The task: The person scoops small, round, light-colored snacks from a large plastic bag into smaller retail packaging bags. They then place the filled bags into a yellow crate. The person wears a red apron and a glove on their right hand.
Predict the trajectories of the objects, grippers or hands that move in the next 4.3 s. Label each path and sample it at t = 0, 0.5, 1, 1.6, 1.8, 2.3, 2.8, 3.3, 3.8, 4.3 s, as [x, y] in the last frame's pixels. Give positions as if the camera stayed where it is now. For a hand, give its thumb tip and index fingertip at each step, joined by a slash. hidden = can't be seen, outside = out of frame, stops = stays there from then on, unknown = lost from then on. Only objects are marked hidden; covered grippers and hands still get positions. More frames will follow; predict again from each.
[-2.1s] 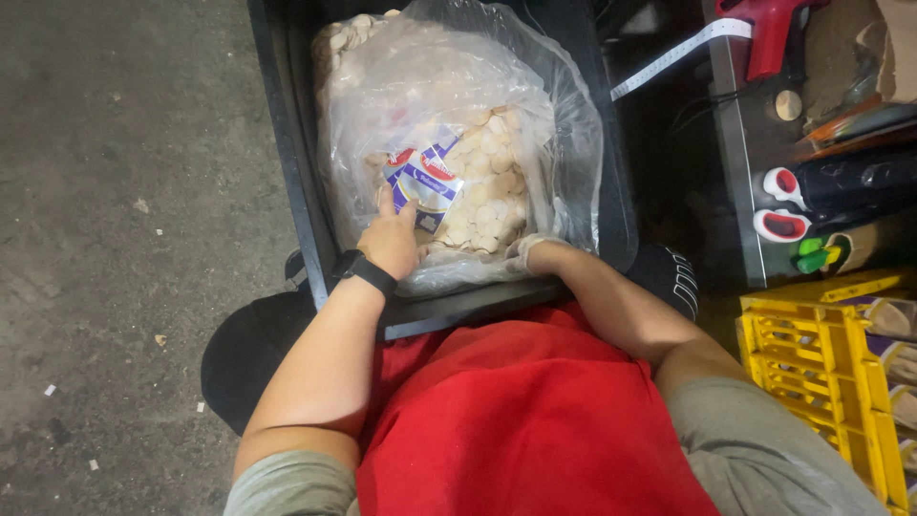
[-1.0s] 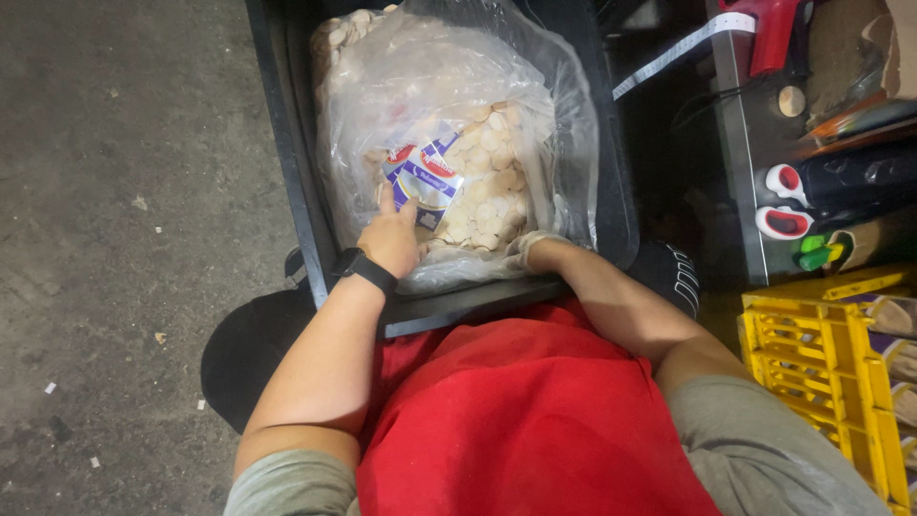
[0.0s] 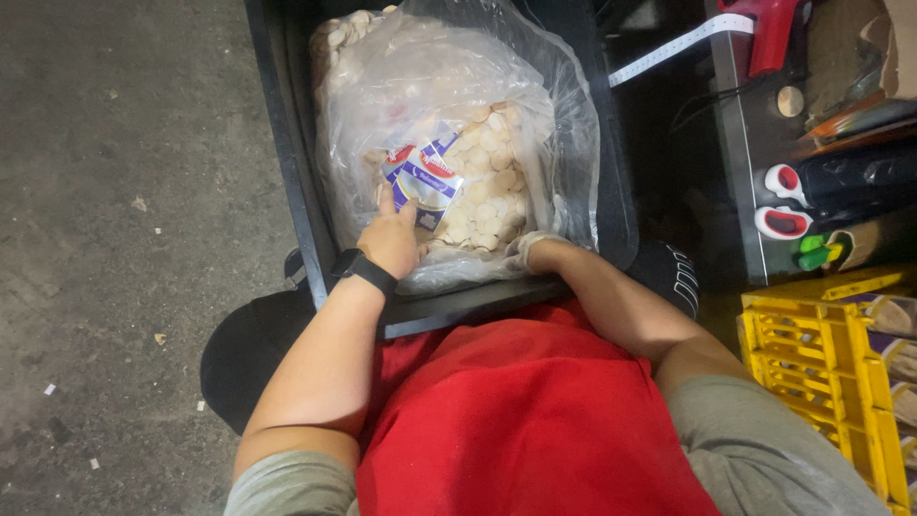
purple and silver retail pouch: [424, 183] [424, 183] [424, 183] [408, 173] [408, 176] [409, 176] [436, 210] [437, 239] [447, 245] [457, 267]
left hand: [424, 252]/[413, 198] [425, 252]/[413, 199] [415, 250]/[399, 205] [423, 273]/[406, 248] [425, 272]/[408, 241] [420, 214]/[409, 215] [434, 221]/[432, 208] [450, 203]/[437, 168] [451, 205]/[449, 192] [434, 219]/[432, 203]
right hand: [508, 267]/[508, 256] [508, 267]/[507, 255] [503, 280]/[505, 264] [433, 197]/[443, 167] [439, 198]/[452, 172] [446, 208]/[448, 200] [450, 265]/[450, 248] [452, 214]/[442, 206] [451, 216]/[443, 201] [439, 233]/[431, 222]

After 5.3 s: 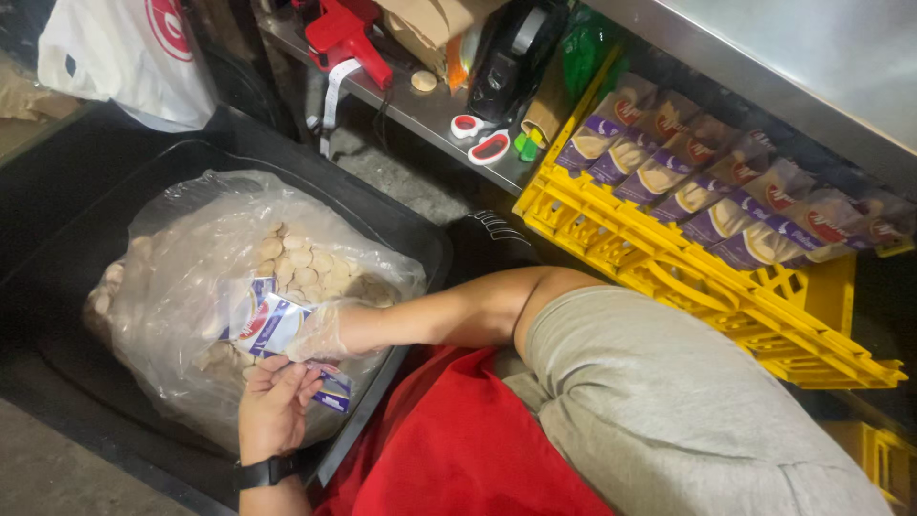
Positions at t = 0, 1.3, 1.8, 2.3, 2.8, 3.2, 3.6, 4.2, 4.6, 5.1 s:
purple and silver retail pouch: [321, 384] [279, 389] [265, 387] [263, 390] [264, 365] [276, 354] [300, 346] [297, 349] stops
left hand: [295, 365]/[288, 356] [309, 372]/[298, 370] [318, 369]/[310, 367] [319, 369]/[308, 374] [325, 369]/[317, 374] [338, 371]/[328, 377] [273, 366]/[251, 359] [274, 366]/[258, 353] [259, 368]/[258, 367] [245, 371]/[249, 367]
right hand: [294, 355]/[308, 362] [316, 362]/[305, 352] [289, 364]/[311, 374] [275, 352]/[289, 368] [274, 347]/[276, 375] [281, 356]/[288, 376] [294, 347]/[276, 346] [293, 340]/[276, 345] [293, 339]/[278, 347] [289, 323]/[276, 338]

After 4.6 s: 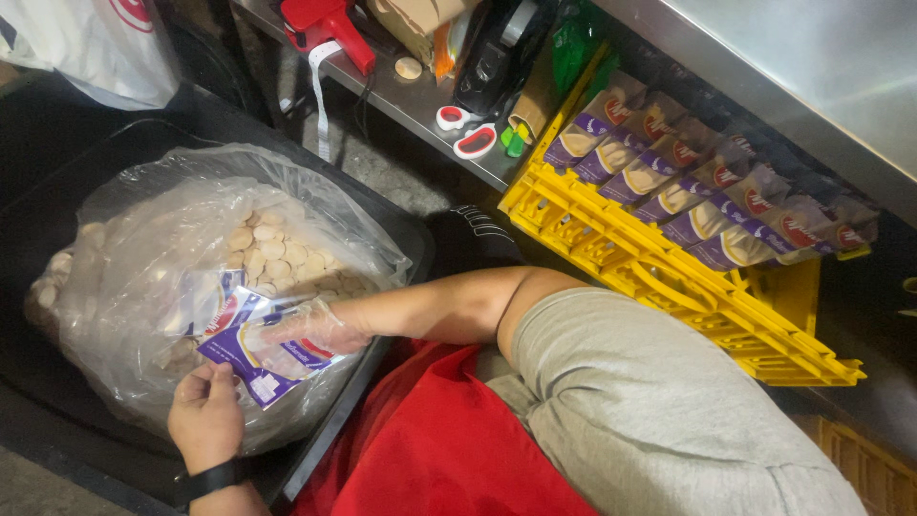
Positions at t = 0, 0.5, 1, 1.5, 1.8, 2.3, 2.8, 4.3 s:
purple and silver retail pouch: [266, 348] [261, 346] [259, 338] [271, 322] [272, 316] [270, 319] [271, 324] [292, 356]
left hand: [223, 365]/[222, 364] [207, 369]/[212, 365] [207, 367]/[209, 357] [236, 347]/[237, 346] [229, 346]/[235, 347] [225, 348]/[232, 346] [225, 345]/[232, 347] [288, 370]/[287, 373]
right hand: [261, 336]/[244, 343] [256, 319]/[242, 333] [259, 295]/[243, 324] [275, 268]/[253, 299] [285, 260]/[270, 289] [289, 293]/[276, 301] [284, 291]/[273, 302] [321, 379]/[318, 371]

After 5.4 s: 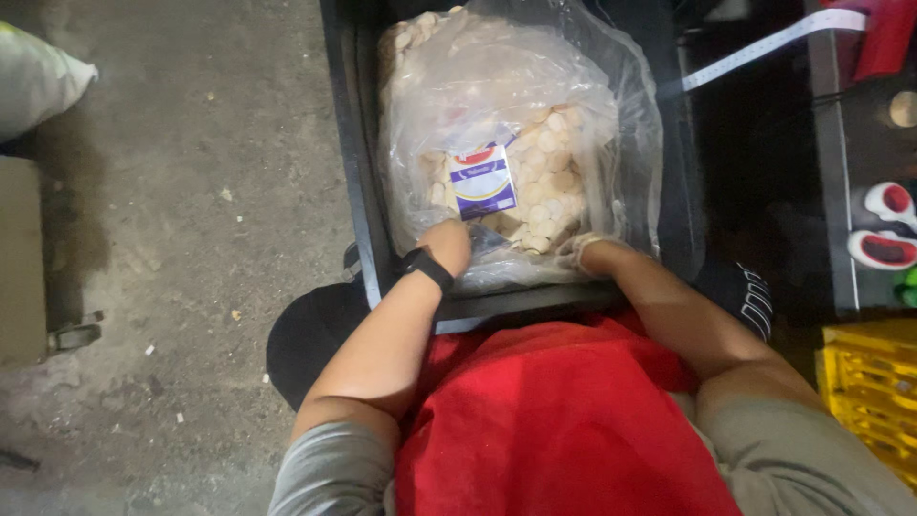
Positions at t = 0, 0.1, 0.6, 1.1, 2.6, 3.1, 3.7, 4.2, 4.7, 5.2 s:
purple and silver retail pouch: [487, 244] [486, 242] [490, 232] [493, 238] [499, 184] [590, 256] [743, 379] [806, 366] [858, 391] [725, 226]
left hand: [464, 238]/[462, 239] [462, 237]/[464, 237] [466, 236]/[471, 232] [468, 238]/[475, 234] [458, 191]/[461, 192] [759, 363]/[729, 348] outside outside/[909, 486] [848, 381]/[832, 368] [659, 223]/[657, 214]
right hand: [549, 264]/[551, 255] [554, 265]/[556, 257] [555, 262]/[556, 254] [556, 263]/[557, 255] [557, 267]/[553, 256] [565, 278]/[560, 262] [573, 293]/[567, 275] [597, 263]/[589, 246] [584, 246]/[577, 232] [592, 255]/[585, 240]

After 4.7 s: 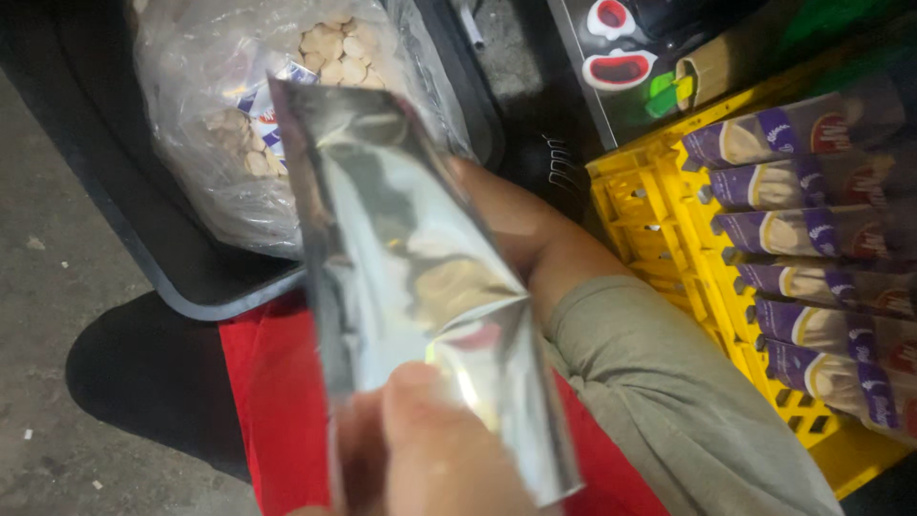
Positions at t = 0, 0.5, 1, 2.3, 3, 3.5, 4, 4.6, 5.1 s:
purple and silver retail pouch: [423, 294] [257, 142] [160, 122] [184, 146] [192, 154] [196, 151] [198, 153] [203, 148] [218, 151]
handful of round pale snacks: hidden hidden hidden hidden hidden hidden [277, 108] [208, 110] [221, 104]
left hand: [394, 289]/[398, 276] [126, 167]/[138, 155] [85, 139]/[96, 133] [182, 172]/[176, 149] [180, 172]/[182, 152] [182, 170]/[191, 160] [184, 171]/[191, 165] [188, 164]/[196, 158] [192, 164]/[201, 160]
right hand: [379, 191]/[374, 177] [399, 197]/[394, 182] [383, 211]/[382, 196] [315, 91]/[304, 58] [325, 100]/[307, 90] [290, 104]/[274, 71] [268, 102]/[257, 105] [228, 94]/[186, 99] [242, 93]/[199, 89]

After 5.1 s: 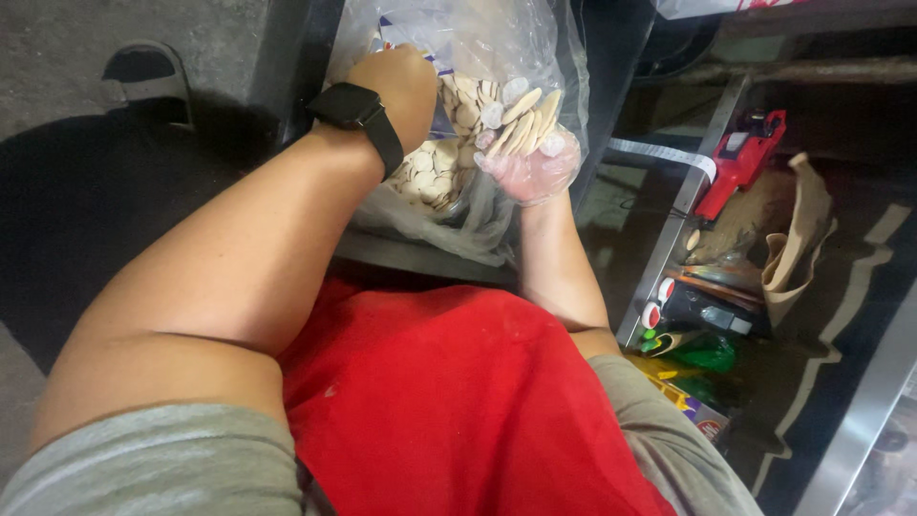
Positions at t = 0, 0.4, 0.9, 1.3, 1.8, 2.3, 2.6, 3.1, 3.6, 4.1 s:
purple and silver retail pouch: [435, 105] [440, 117] [445, 131] [443, 138] [447, 143] [451, 147] [453, 150] [351, 86] [362, 98] [364, 98]
handful of round pale snacks: [521, 122] [525, 123] [475, 118] [459, 130] [456, 134] [454, 137] [454, 133] hidden hidden hidden
left hand: [414, 93]/[413, 90] [415, 101]/[415, 97] [429, 114]/[430, 113] [434, 114]/[434, 116] [433, 114]/[435, 116] [447, 128]/[446, 120] [444, 122]/[444, 120] [416, 109]/[423, 98] [402, 117]/[406, 112] [398, 123]/[405, 118]
right hand: [549, 144]/[523, 97] [553, 149]/[525, 101] [466, 141]/[466, 108] [457, 160]/[457, 108] [450, 157]/[448, 106] [459, 158]/[455, 124] [474, 146]/[470, 126] [480, 128]/[475, 104] [421, 161]/[450, 113] [444, 145]/[447, 119]

